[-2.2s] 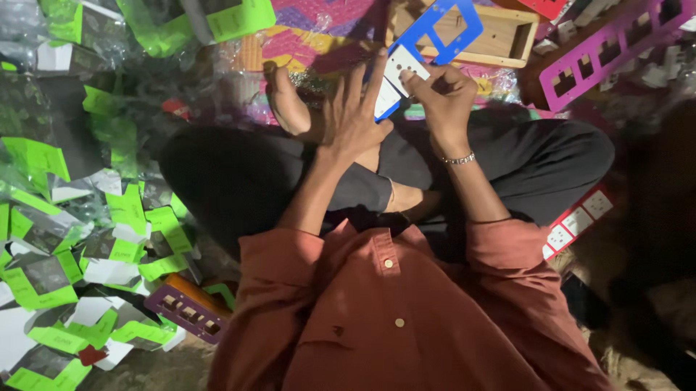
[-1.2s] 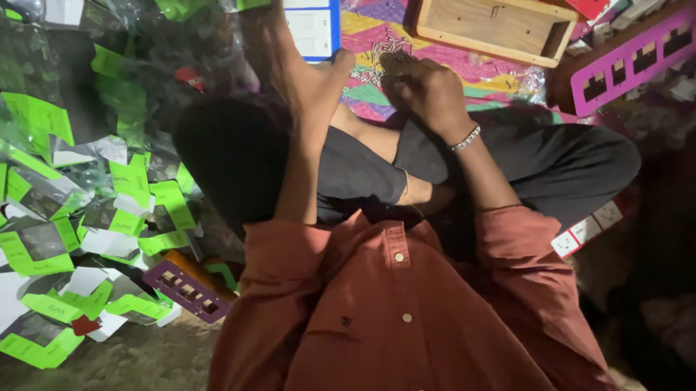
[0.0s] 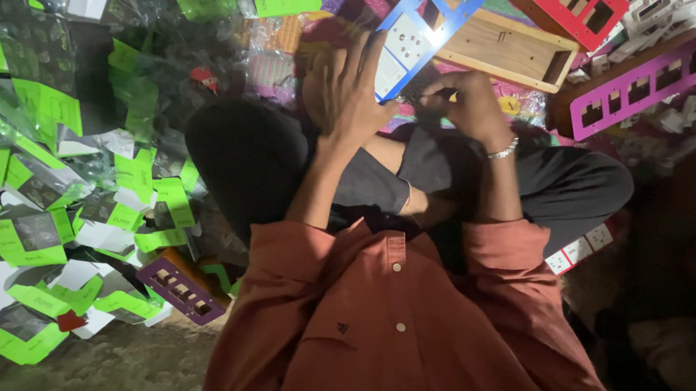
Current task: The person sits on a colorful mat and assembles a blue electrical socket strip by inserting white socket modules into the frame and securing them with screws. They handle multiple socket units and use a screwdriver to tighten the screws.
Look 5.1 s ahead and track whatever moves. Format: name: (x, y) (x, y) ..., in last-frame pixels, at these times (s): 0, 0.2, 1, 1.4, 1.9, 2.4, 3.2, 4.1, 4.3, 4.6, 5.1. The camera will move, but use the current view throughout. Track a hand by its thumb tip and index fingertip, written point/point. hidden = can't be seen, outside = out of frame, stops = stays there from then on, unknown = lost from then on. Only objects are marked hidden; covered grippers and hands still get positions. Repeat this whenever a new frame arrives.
blue socket faceplate with white modules: (411, 41) (418, 41) (442, 68) (440, 73) (430, 75) (416, 60) (371, 31) (421, 68) (428, 78) (438, 86) (443, 89)
left hand: (391, 104)/(379, 35) (395, 104)/(391, 36) (409, 129)/(421, 70) (406, 128)/(424, 77) (395, 123)/(418, 84) (395, 116)/(391, 51) (352, 96)/(392, 67) (383, 128)/(428, 110) (392, 130)/(429, 114) (405, 134)/(447, 118) (408, 133)/(446, 120)
right hand: (428, 99)/(427, 92) (433, 75)/(437, 65) (430, 74)/(440, 69) (441, 84)/(444, 77) (425, 82)/(445, 61) (493, 50)/(503, 38) (388, 98)/(392, 90) (444, 79)/(437, 80) (453, 91)/(453, 85) (463, 101)/(469, 90) (474, 110)/(479, 102)

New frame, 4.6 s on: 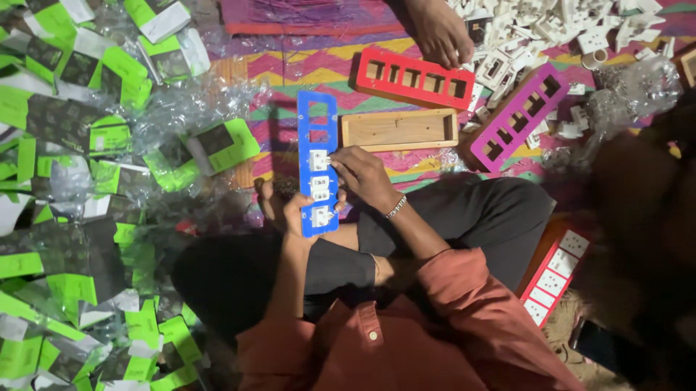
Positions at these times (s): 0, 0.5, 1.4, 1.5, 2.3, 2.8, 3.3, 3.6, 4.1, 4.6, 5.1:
blue socket faceplate with white modules: (319, 162) (324, 163) (329, 165) (327, 164) (307, 170) (311, 172) (290, 165) (280, 156) (309, 165) (314, 165) (320, 166)
left hand: (307, 198)/(337, 179) (310, 197)/(338, 180) (310, 204)/(346, 186) (307, 203)/(344, 186) (293, 213)/(331, 180) (295, 216)/(339, 187) (279, 211)/(303, 177) (312, 201)/(268, 169) (326, 207)/(308, 168) (327, 205)/(312, 167) (330, 207)/(317, 169)
right hand: (334, 165)/(334, 158) (341, 168)/(342, 162) (341, 175)/(348, 166) (338, 183)/(346, 166) (355, 175)/(347, 142) (367, 170)/(343, 140) (355, 173)/(331, 165) (342, 191)/(340, 184) (347, 176)/(348, 172) (343, 173)/(339, 170) (337, 174)/(335, 171)

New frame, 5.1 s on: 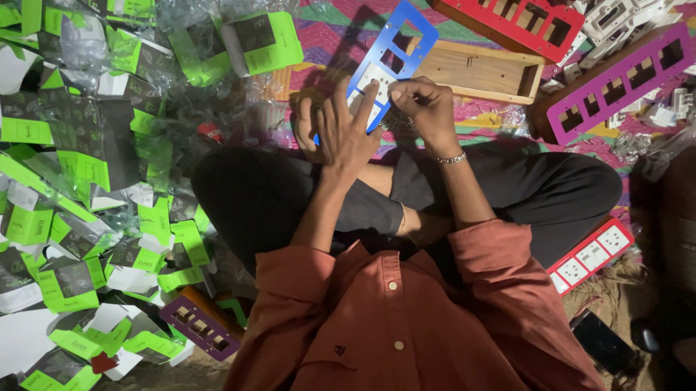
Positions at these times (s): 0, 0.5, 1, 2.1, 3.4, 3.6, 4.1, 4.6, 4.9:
blue socket faceplate with white modules: (377, 81) (376, 81) (376, 74) (334, 71) (386, 103) (386, 105) (390, 102) stops
left hand: (374, 129)/(375, 84) (374, 128)/(373, 89) (376, 126)/(379, 84) (334, 111)/(325, 74) (374, 137)/(383, 94) (375, 138)/(383, 94) (379, 136)/(384, 93) stops
right hand: (393, 95)/(392, 91) (392, 92)/(412, 81) (405, 89)/(400, 81) (371, 123)/(367, 114) (395, 100)/(395, 97) (397, 102)/(397, 98) (398, 102)/(400, 99) stops

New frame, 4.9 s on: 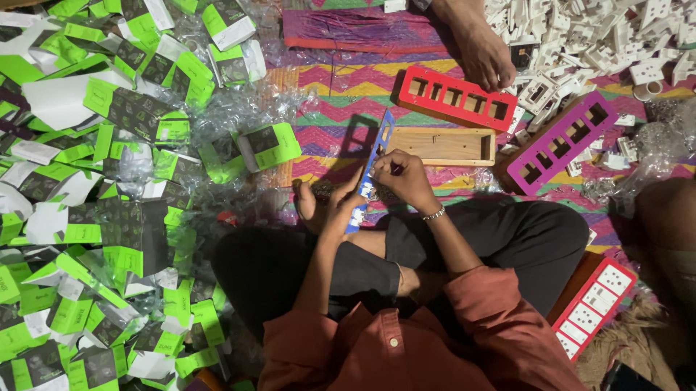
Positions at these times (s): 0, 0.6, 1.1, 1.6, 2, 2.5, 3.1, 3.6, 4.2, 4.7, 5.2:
blue socket faceplate with white modules: (371, 172) (371, 172) (363, 168) (361, 137) (457, 110) (600, 100) (555, 95) (528, 94) (525, 89) (507, 96) (387, 169)
left hand: (364, 197)/(365, 166) (362, 198)/(363, 168) (357, 189)/(358, 157) (368, 175)/(362, 147) (433, 150)/(462, 124) (564, 136)/(606, 118) (533, 130)/(566, 107) (513, 124)/(539, 102) (511, 119)/(535, 99) (488, 137)/(517, 95) (382, 187)/(383, 161)
right hand: (375, 173)/(376, 169) (371, 173)/(375, 168) (362, 159)/(366, 157) (414, 136)/(414, 135) (473, 157)/(477, 150) (583, 159)/(608, 140) (627, 178)/(649, 156) (526, 126)/(543, 92) (539, 120)/(552, 88) (535, 119)/(538, 116) (396, 160)/(398, 154)

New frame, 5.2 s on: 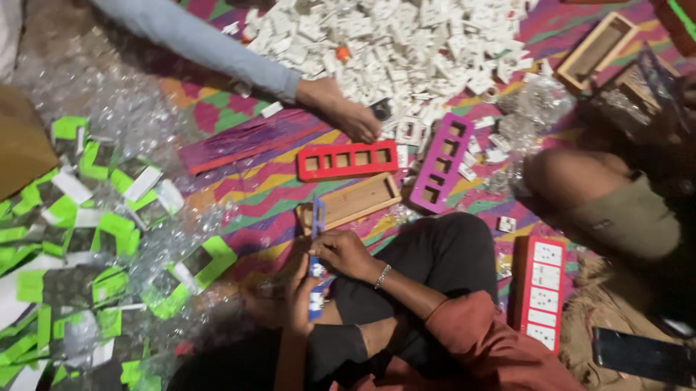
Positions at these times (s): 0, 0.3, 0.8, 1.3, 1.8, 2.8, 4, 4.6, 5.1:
left hand: (317, 278)/(311, 252) (306, 275)/(321, 272) (310, 273)/(312, 245) (317, 274)/(316, 250) (313, 274)/(315, 256) (308, 276)/(307, 251) stops

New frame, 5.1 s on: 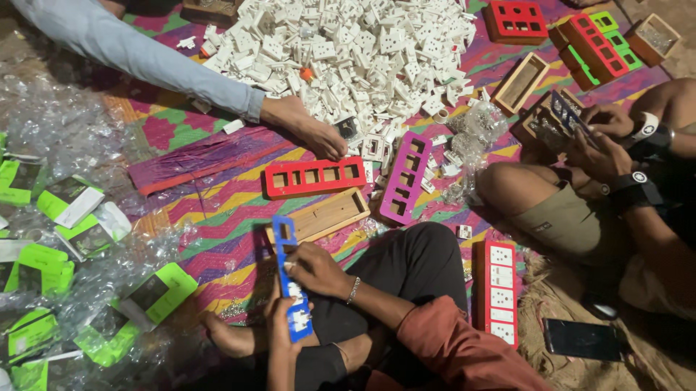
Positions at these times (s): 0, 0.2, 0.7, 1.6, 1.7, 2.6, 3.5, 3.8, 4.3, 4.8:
blue socket faceplate with white modules: (291, 278) (295, 278) (299, 277) (291, 278) (296, 276) (294, 264) (210, 291) (230, 285) (253, 275) (255, 278)
left hand: (293, 298)/(283, 270) (295, 298)/(285, 269) (300, 297)/(289, 272) (297, 296)/(286, 269) (302, 296)/(289, 269) (311, 294)/(292, 261) (249, 309)/(185, 291) (256, 312)/(212, 279) (271, 306)/(242, 269) (271, 309)/(243, 272)
right hand: (289, 269)/(292, 263) (290, 261)/(295, 259) (293, 262)/(300, 261) (291, 268)/(291, 261) (293, 258)/(297, 256) (301, 253)/(302, 255) (297, 279)/(294, 276) (293, 280)/(291, 276) (368, 170)/(370, 166) (362, 175)/(362, 163)

